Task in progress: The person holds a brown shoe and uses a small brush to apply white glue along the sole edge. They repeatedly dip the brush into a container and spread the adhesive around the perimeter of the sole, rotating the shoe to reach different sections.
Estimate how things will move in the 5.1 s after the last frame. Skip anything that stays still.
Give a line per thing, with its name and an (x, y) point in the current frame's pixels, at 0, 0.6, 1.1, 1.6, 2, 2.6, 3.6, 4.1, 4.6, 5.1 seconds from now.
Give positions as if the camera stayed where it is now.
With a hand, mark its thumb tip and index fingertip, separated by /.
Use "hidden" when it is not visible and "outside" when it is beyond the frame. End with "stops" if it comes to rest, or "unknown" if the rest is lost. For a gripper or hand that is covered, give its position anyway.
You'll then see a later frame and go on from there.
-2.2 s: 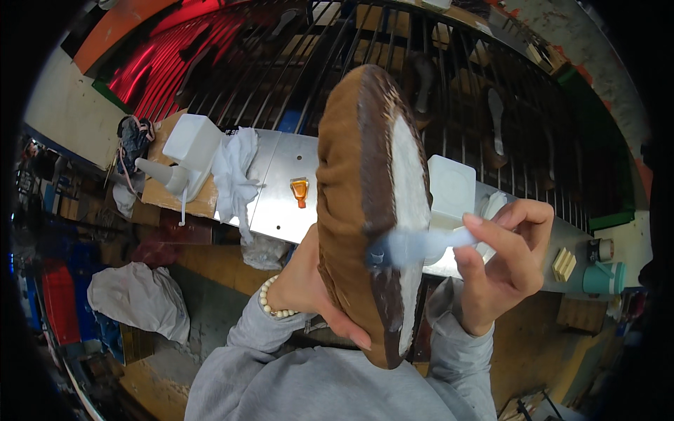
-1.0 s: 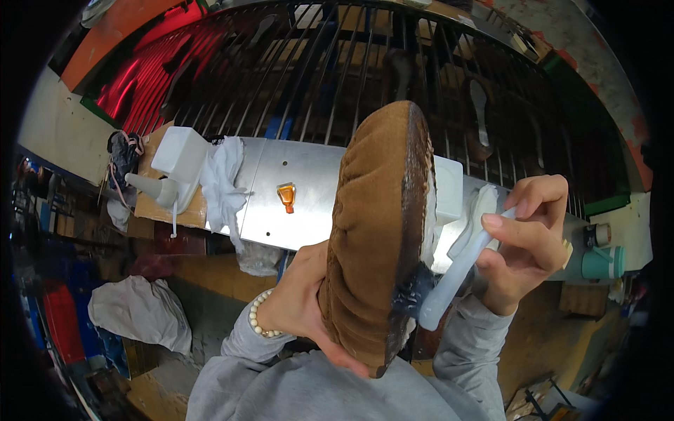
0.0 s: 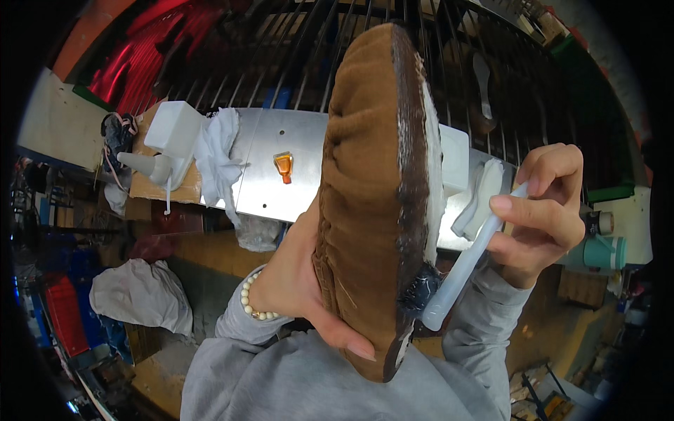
brown suede shoe with white underside: (377, 205) (359, 203) (364, 203) (340, 210) (295, 190) (289, 201) (321, 256) (311, 271) (323, 279) (265, 244)
small white glue brush with dark bristles: (463, 265) (453, 284) (452, 273) (421, 210) (427, 261) (454, 298) (398, 276) (358, 255) (365, 262) (454, 199)
left hand: (360, 353)/(363, 172) (334, 351)/(359, 181) (359, 335)/(368, 170) (299, 296)/(322, 153) (232, 251)/(278, 148) (196, 219)/(263, 150) (280, 175)/(341, 175) (310, 201)/(372, 210) (300, 223)/(376, 222) (157, 277)/(220, 147)
right hand: (456, 257)/(496, 203) (454, 269)/(479, 221) (457, 266)/(482, 210) (428, 227)/(446, 192) (433, 263)/(452, 220) (443, 296)/(463, 251) (406, 270)/(407, 215) (367, 254)/(354, 199) (376, 248)/(365, 209) (468, 215)/(476, 201)

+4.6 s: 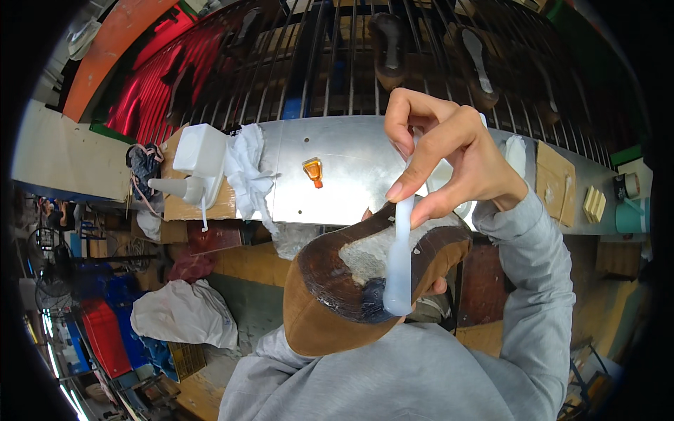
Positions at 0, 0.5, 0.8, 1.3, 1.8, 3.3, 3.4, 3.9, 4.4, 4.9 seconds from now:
brown suede shoe with white underside: (363, 274) (305, 244) (181, 114) (304, 192) (380, 164) (387, 182) (384, 185) (374, 184) (352, 179) (354, 186)
small white glue brush with dark bristles: (401, 247) (480, 180) (472, 206) (490, 202) (462, 183) (499, 251) (497, 255) (472, 196) (470, 235) (490, 260)
left hand: (335, 222)/(408, 212) (202, 285)/(250, 159) (151, 306)/(145, 136) (298, 174)/(236, 134) (400, 232)/(359, 217) (415, 237)/(402, 244) (414, 233)/(398, 234) (390, 197)/(349, 180) (365, 191)/(321, 170) (386, 206)/(349, 187)
right hand: (410, 233)/(395, 196) (496, 194)/(502, 179) (485, 213)/(493, 203) (498, 207)/(501, 199) (467, 194)/(505, 144) (498, 244)/(517, 183) (495, 251)/(513, 191) (475, 218)/(492, 176) (471, 243)/(497, 196) (476, 255)/(504, 200)

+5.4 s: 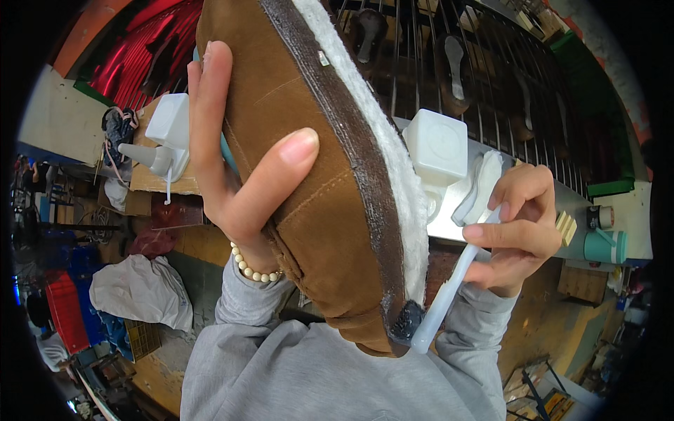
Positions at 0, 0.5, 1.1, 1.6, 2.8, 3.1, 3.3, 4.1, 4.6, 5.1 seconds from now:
brown suede shoe with white underside: (321, 168) (326, 167) (328, 175) (337, 178) (347, 218) (358, 246) (364, 257) (336, 238) (250, 93) (259, 44)
small white glue brush with dark bristles: (451, 287) (450, 255) (449, 289) (448, 270) (424, 257) (393, 242) (394, 243) (404, 225) (515, 190) (525, 191)
left hand: (348, 158)/(300, 129) (346, 150)/(308, 128) (341, 135)/(280, 99) (352, 139)/(304, 97) (357, 200)/(339, 130) (370, 253)/(385, 185) (362, 270)/(393, 213) (347, 239)/(375, 193) (248, 92)/(278, 79) (235, 65)/(247, 61)
right hand: (435, 283)/(466, 232) (437, 256)/(473, 202) (436, 281)/(459, 228) (436, 269)/(462, 212) (417, 255)/(437, 190) (394, 237)/(403, 173) (398, 233)/(405, 174) (423, 209)/(423, 179) (504, 190)/(507, 185) (514, 188)/(514, 188)

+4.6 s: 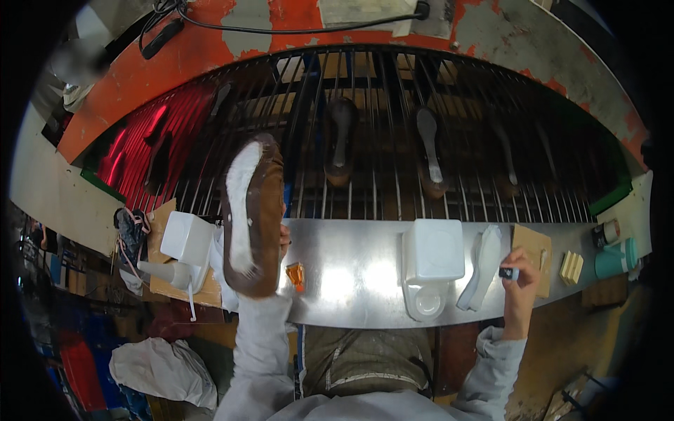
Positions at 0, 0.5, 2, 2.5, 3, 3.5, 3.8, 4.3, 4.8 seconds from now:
brown suede shoe with white underside: (253, 216) (253, 144) (259, 172) stops
brown suede shoe with grayish underside: (340, 139) (340, 139) (279, 313) (397, 341) (322, 333) (293, 350) (344, 336) (378, 322) (408, 334)
small white glue brush with dark bristles: (510, 274) (519, 272) (454, 310) (449, 259) (451, 307) (450, 309) (467, 319) (430, 328) (473, 268)
left hand: (251, 218)/(277, 199) (234, 169)/(245, 163) (205, 302)/(255, 228) (340, 374)/(368, 298) (253, 300)/(296, 261) (210, 366)/(226, 262) (300, 378)/(309, 285) (382, 407)/(364, 307) (401, 411)/(406, 336)
right hand: (499, 277)/(502, 270) (508, 274)/(509, 271) (468, 315)/(474, 310) (468, 280)/(487, 255) (470, 318)/(474, 308) (466, 312)/(471, 306) (470, 323)/(481, 306) (437, 334)/(468, 303) (483, 291)/(516, 264)

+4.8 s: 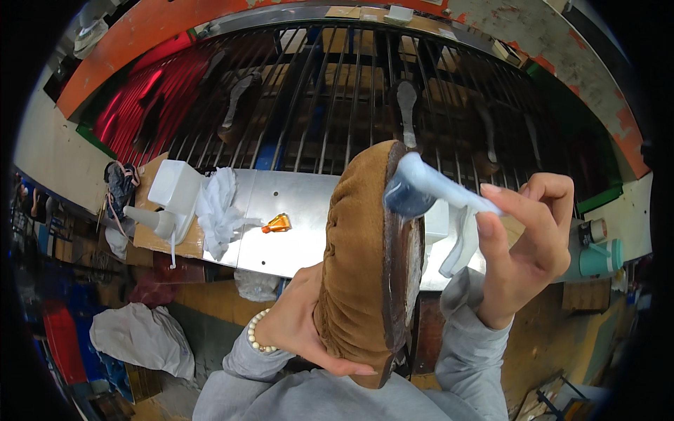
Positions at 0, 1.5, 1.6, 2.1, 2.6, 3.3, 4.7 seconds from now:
brown suede shoe with grayish underside: (371, 261) (378, 262) (376, 262) (370, 261) (349, 257) (313, 245) (312, 256)
small white glue brush with dark bristles: (442, 189) (457, 298) (456, 300) (452, 306) (444, 318) (414, 282) (432, 321)
left hand: (364, 369)/(371, 274) (351, 386)/(376, 277) (351, 385)/(376, 277) (349, 384)/(369, 276) (345, 383)/(352, 275) (322, 344)/(306, 245) (231, 243)/(280, 203)
right hand: (455, 222)/(489, 184) (462, 288)/(486, 234) (463, 291)/(488, 238) (458, 295)/(481, 246) (450, 308)/(469, 261) (421, 286)/(443, 246) (432, 314)/(444, 276)

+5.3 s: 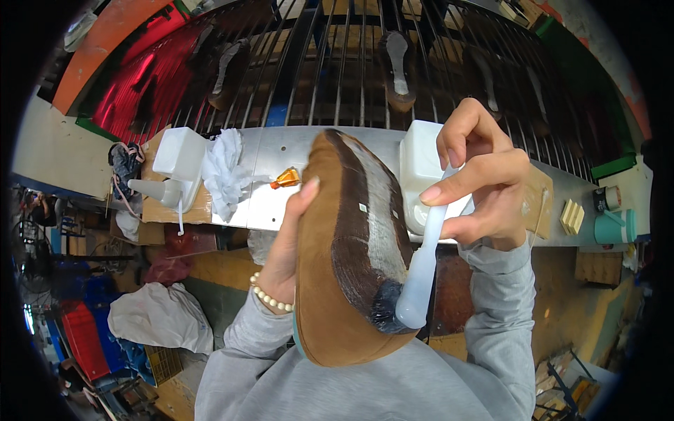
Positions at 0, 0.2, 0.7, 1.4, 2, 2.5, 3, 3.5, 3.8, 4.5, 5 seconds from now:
brown suede shoe with grayish underside: (353, 250) (352, 260) (346, 265) (353, 279) (198, 115) (289, 181) (333, 164) (373, 185) (376, 183) (356, 179) (358, 181)
small white glue brush with dark bristles: (424, 258) (417, 255) (406, 247) (389, 246) (445, 217) (465, 218) (427, 200) (495, 92) (484, 206) (466, 243) (473, 262)
left hand: (308, 179)/(358, 181) (319, 189)/(372, 190) (334, 196)/(386, 196) (375, 288)/(413, 265) (116, 280)/(137, 121) (259, 193)/(201, 116) (351, 250)/(272, 179) (389, 284)/(370, 297) (404, 282)/(399, 335) (396, 248)/(362, 216) (392, 237)/(352, 167)
right hand: (425, 244)/(427, 196) (415, 240)/(413, 196) (415, 251)/(408, 190) (408, 240)/(393, 199) (459, 225)/(468, 218) (472, 223)/(476, 215) (434, 212)/(470, 163) (514, 129)/(532, 102) (484, 203)/(512, 140) (462, 233)/(484, 178) (459, 255)/(486, 197)

